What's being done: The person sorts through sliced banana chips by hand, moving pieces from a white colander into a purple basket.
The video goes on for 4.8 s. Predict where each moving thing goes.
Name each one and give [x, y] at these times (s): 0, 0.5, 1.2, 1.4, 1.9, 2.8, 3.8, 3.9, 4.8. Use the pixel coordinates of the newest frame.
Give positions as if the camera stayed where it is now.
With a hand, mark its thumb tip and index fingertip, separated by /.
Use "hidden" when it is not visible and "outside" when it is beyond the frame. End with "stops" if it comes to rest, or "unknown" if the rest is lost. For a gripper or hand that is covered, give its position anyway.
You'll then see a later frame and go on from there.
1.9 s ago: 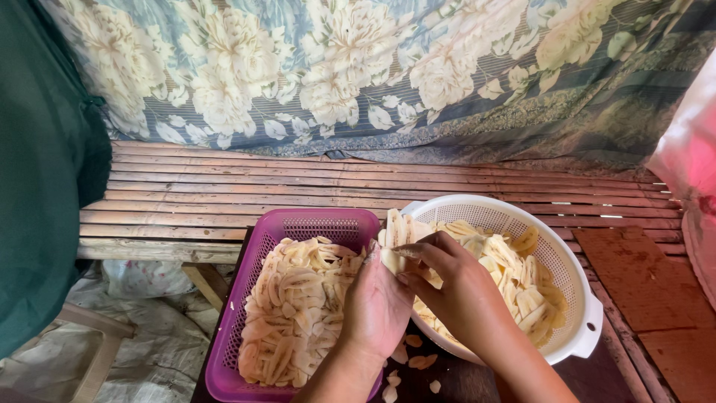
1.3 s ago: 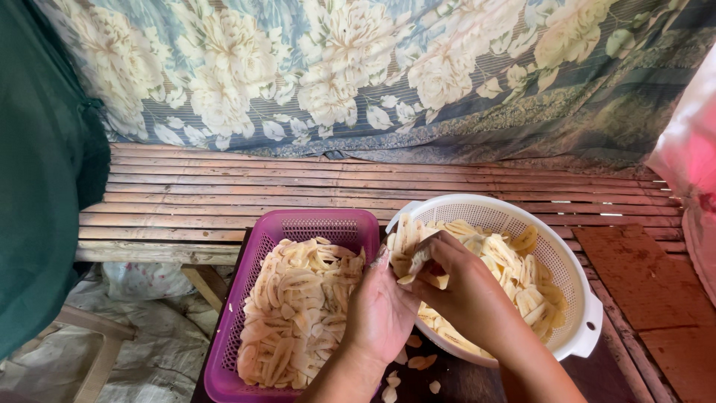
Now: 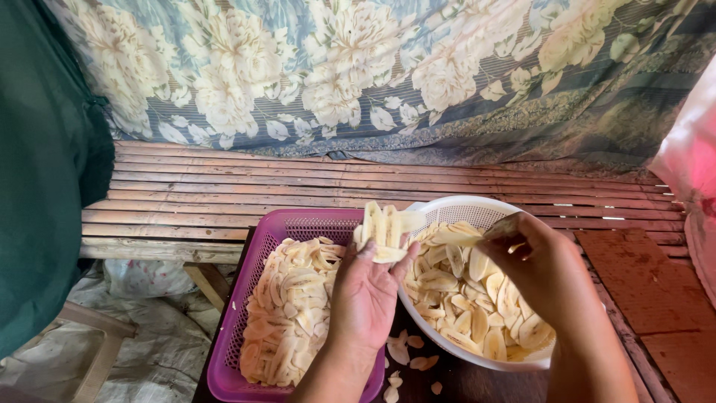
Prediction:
bunch of banana slices: [383, 232] [410, 251] [422, 260] [427, 266] [430, 263] [420, 258] [402, 275] [401, 271] hidden
left hand: [369, 246]/[378, 217] [407, 258]/[409, 240] [407, 256]/[422, 241] [409, 258]/[432, 245] [407, 257]/[429, 244] [402, 254]/[410, 246] [398, 250]/[404, 248] [390, 247]/[397, 244] [427, 244]/[425, 242]
right hand: [485, 246]/[493, 237] [455, 258]/[456, 255] [486, 226]/[483, 225] [439, 253]/[449, 239] [484, 227]/[477, 231] [477, 245]/[471, 244] [455, 246]/[455, 245] [454, 246]/[469, 239] [435, 264]/[436, 255]

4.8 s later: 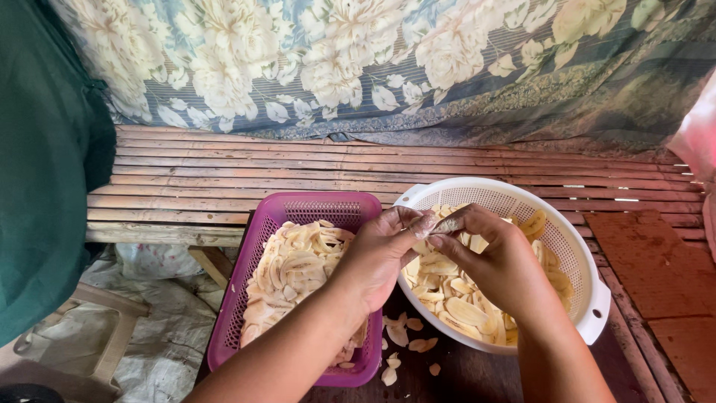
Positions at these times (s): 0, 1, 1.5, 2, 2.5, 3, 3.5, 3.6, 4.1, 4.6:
bunch of banana slices: hidden hidden hidden hidden hidden hidden [327, 269] [325, 264] [357, 217] [419, 256]
left hand: [426, 223]/[425, 221] [312, 244]/[339, 230] [317, 257]/[330, 244] [313, 273]/[326, 253] [303, 272]/[307, 273] [302, 268]/[324, 259] [305, 280]/[323, 262] [304, 277]/[318, 259] [351, 221]/[356, 197] [409, 264]/[420, 227]
right hand: [434, 243]/[436, 234] [451, 233]/[463, 225] [451, 233]/[462, 218] [454, 232]/[464, 221] [451, 234]/[463, 223] [451, 228]/[458, 220] [451, 227]/[457, 215] [450, 224]/[457, 208] [439, 229]/[447, 227] [459, 221]/[453, 213]

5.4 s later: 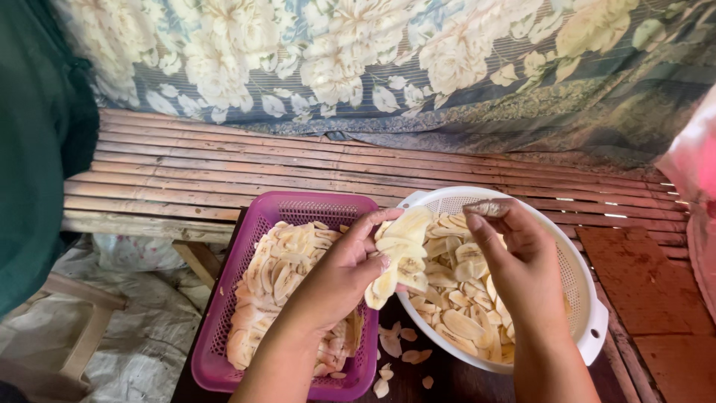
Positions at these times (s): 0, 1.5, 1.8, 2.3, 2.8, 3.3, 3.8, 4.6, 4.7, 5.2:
bunch of banana slices: [398, 253] [398, 241] [397, 238] [399, 238] [384, 228] [383, 231] [385, 228] [372, 221] [380, 225] [391, 228]
left hand: [390, 261]/[401, 217] [392, 244]/[396, 214] [394, 245]/[395, 211] [405, 254]/[399, 213] [393, 246]/[379, 202] [369, 233]/[378, 205] [382, 242]/[374, 199] [370, 232]/[365, 205] [377, 236]/[372, 207] [385, 243]/[379, 206]
right hand: [473, 223]/[469, 211] [437, 249]/[428, 243] [488, 217]/[494, 210] [454, 234]/[447, 233] [416, 258]/[428, 251] [474, 231]/[481, 218] [415, 268]/[421, 251] [468, 237]/[471, 228] [456, 234]/[470, 232] [419, 255]/[420, 242]

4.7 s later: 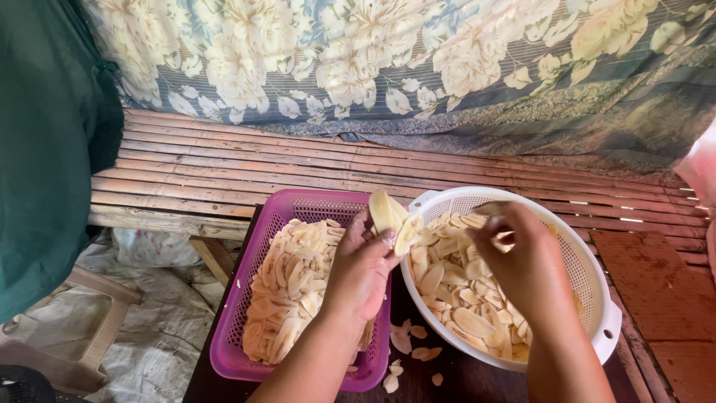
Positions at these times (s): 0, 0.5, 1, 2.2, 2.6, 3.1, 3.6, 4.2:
bunch of banana slices: [393, 222] [404, 225] [418, 240] [423, 266] [423, 251] [429, 260] [422, 262] [430, 264]
left hand: [390, 233]/[385, 204] [398, 240]/[392, 204] [403, 252]/[406, 217] [413, 274]/[433, 245] [407, 250]/[419, 226] [417, 261]/[433, 240] [417, 252]/[420, 245] [425, 262]/[433, 242]
right hand: [469, 232]/[484, 231] [432, 253]/[434, 239] [474, 236]/[467, 217] [499, 229]/[492, 219] [473, 241]/[467, 226] [445, 259]/[459, 240] [440, 276]/[441, 253] [476, 236]/[473, 222]

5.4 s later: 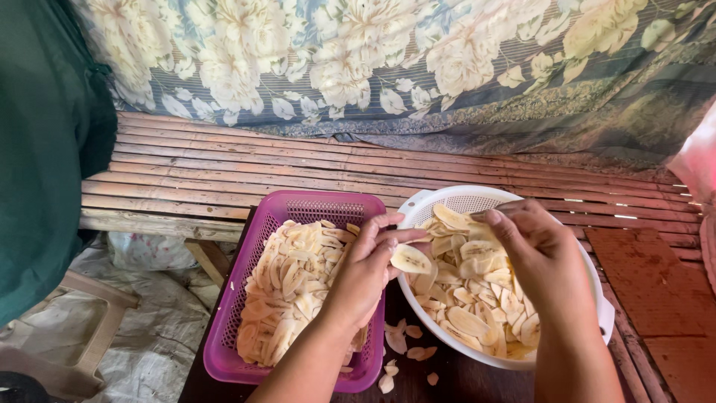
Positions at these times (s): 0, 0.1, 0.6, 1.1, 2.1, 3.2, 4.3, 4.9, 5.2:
bunch of banana slices: hidden hidden hidden hidden [348, 290] [389, 236] [394, 238] [415, 254] [419, 258]
left hand: [392, 236]/[405, 219] [391, 239]/[399, 209] [386, 223]/[388, 201] [345, 258]/[331, 244] [340, 304]/[348, 255] [375, 231]/[372, 216] [410, 255]/[397, 218] [420, 255]/[407, 225] [420, 259]/[410, 231]
right hand: [491, 220]/[480, 218] [489, 225]/[491, 222] [451, 240]/[454, 231] [477, 220]/[481, 205] [463, 227]/[469, 223] [418, 261]/[417, 241] [419, 267]/[420, 237] [439, 258]/[441, 241] [436, 250]/[443, 242]

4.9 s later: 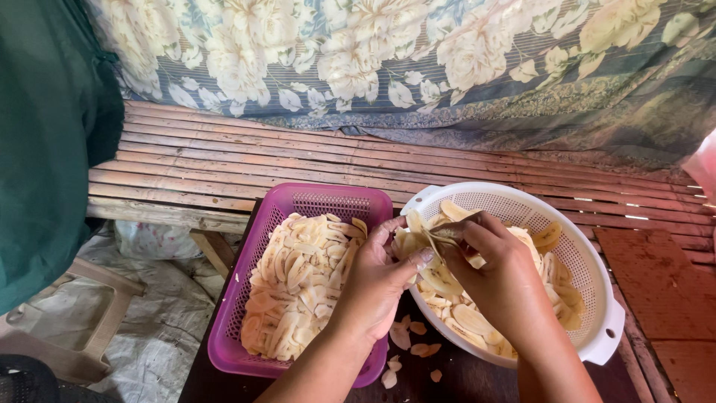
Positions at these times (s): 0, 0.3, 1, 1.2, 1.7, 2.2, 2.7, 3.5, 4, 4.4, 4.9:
bunch of banana slices: [423, 251] [426, 255] [424, 259] [420, 260] [419, 256] [419, 260] [419, 267] [420, 273] [421, 270] [427, 271] [428, 270]
left hand: [428, 252]/[415, 222] [428, 256]/[417, 228] [431, 259]/[417, 231] [430, 257]/[417, 233] [411, 244]/[417, 234] [420, 250]/[418, 233] [416, 247]/[422, 236] [415, 246]/[423, 237] [427, 258]/[433, 251] [426, 263]/[434, 249] [424, 266]/[434, 250]
right hand: [447, 256]/[450, 239] [444, 247]/[452, 239] [482, 223]/[481, 232] [469, 252]/[469, 241] [504, 228]/[500, 241] [447, 256]/[454, 248] [472, 246]/[469, 237] [475, 228]/[470, 232] [473, 243]/[464, 235] [461, 251]/[456, 244] [464, 247]/[457, 246]

